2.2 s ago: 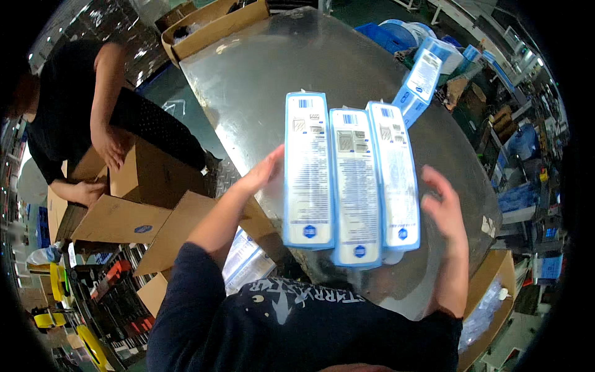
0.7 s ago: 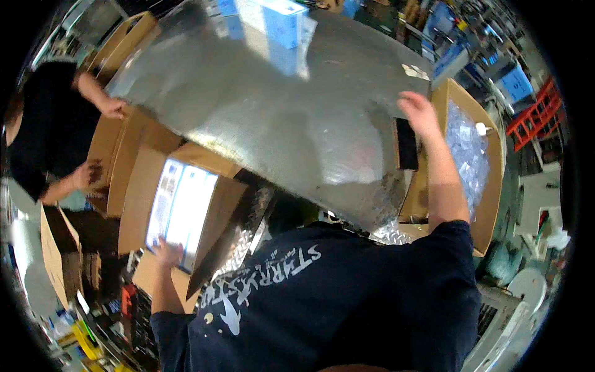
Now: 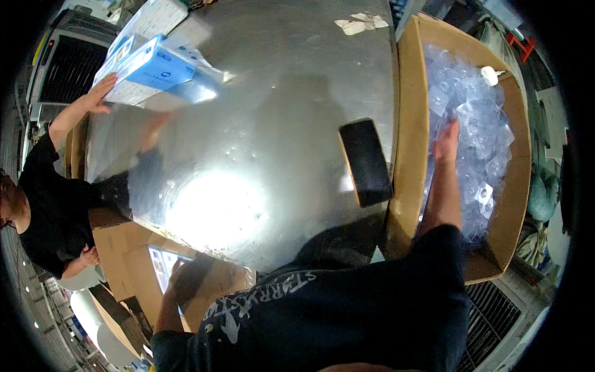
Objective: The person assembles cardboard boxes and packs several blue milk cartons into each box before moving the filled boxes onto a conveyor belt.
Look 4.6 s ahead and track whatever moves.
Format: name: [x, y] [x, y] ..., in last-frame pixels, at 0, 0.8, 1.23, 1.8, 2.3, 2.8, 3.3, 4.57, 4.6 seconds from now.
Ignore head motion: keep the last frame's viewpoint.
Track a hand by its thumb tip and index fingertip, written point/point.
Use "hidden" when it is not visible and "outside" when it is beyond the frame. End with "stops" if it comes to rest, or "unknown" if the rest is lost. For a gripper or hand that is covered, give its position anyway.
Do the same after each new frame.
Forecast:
bunch of three blue and white packs: [167, 267] [167, 267] [167, 267] [167, 267] [167, 267] [188, 287] [186, 321] hidden hidden
brown cardboard box: [177, 279] [177, 279] [177, 279] [177, 279] [177, 279] [189, 291] [188, 323] [184, 345] [185, 346]
small clear plastic piece: hidden [440, 105] [412, 59] [171, 313] hidden hidden hidden hidden hidden
left hand: [193, 278]/[194, 270] [193, 266]/[192, 257] [194, 298]/[191, 290] [169, 317]/[166, 304] [205, 310]/[205, 309] [208, 337]/[209, 342] [231, 354]/[226, 339] [182, 341]/[178, 346] [182, 342]/[178, 347]
right hand: [454, 120]/[450, 114] [454, 95]/[438, 85] [394, 65]/[400, 53] [172, 310]/[166, 309] [198, 296]/[192, 287] [202, 257]/[184, 241] [185, 289]/[182, 288] [170, 323]/[160, 312] [171, 324]/[161, 313]

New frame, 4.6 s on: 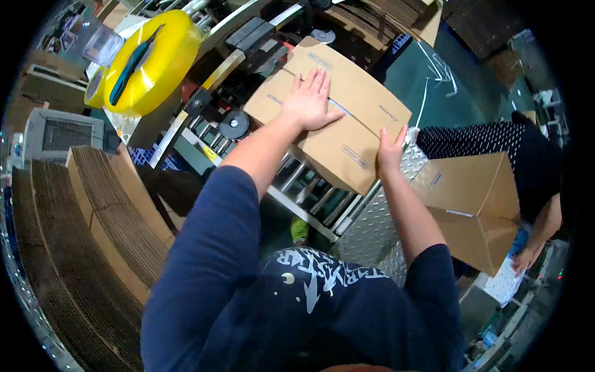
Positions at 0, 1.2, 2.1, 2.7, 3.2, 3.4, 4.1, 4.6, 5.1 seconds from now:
brown cardboard box: [329, 113] [294, 283] hidden hidden hidden hidden hidden hidden hidden
brown cardboard box: hidden outside outside [435, 311] [429, 293] [423, 288] [406, 269] [418, 300] [386, 263]
left hand: [338, 110]/[324, 75] [113, 357]/[77, 338] unknown
right hand: [382, 128]/[403, 122] [391, 265]/[391, 259] [404, 366]/[415, 341] [462, 330]/[471, 316] [445, 300]/[449, 286] [473, 285]/[484, 275] [437, 301]/[436, 286] [449, 315]/[458, 302] [400, 304]/[413, 292]

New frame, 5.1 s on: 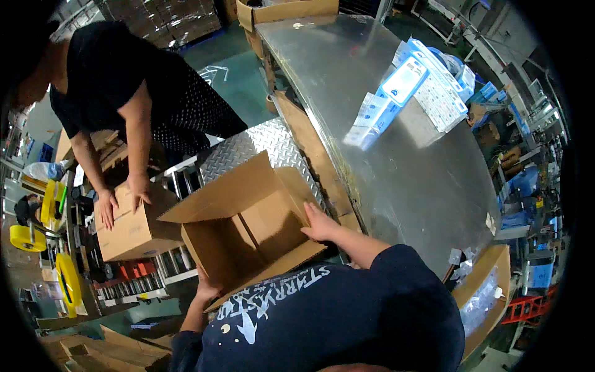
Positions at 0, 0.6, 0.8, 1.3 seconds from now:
brown cardboard box: [246, 228] [268, 216] [255, 214] [256, 208]
blue and white pack: [372, 121] [374, 98] [387, 127] [387, 127]
blue and white pack: [409, 82] [409, 82] [426, 89] [411, 103]
blue and white pack: hidden [445, 76] [445, 76] [434, 82]
left hand: [222, 282]/[204, 259] [239, 276]/[240, 263] [226, 279]/[226, 269] [241, 242]/[236, 236]
right hand: [304, 228]/[308, 205] [380, 105]/[372, 80] [412, 93]/[420, 78] [434, 87]/[444, 78]

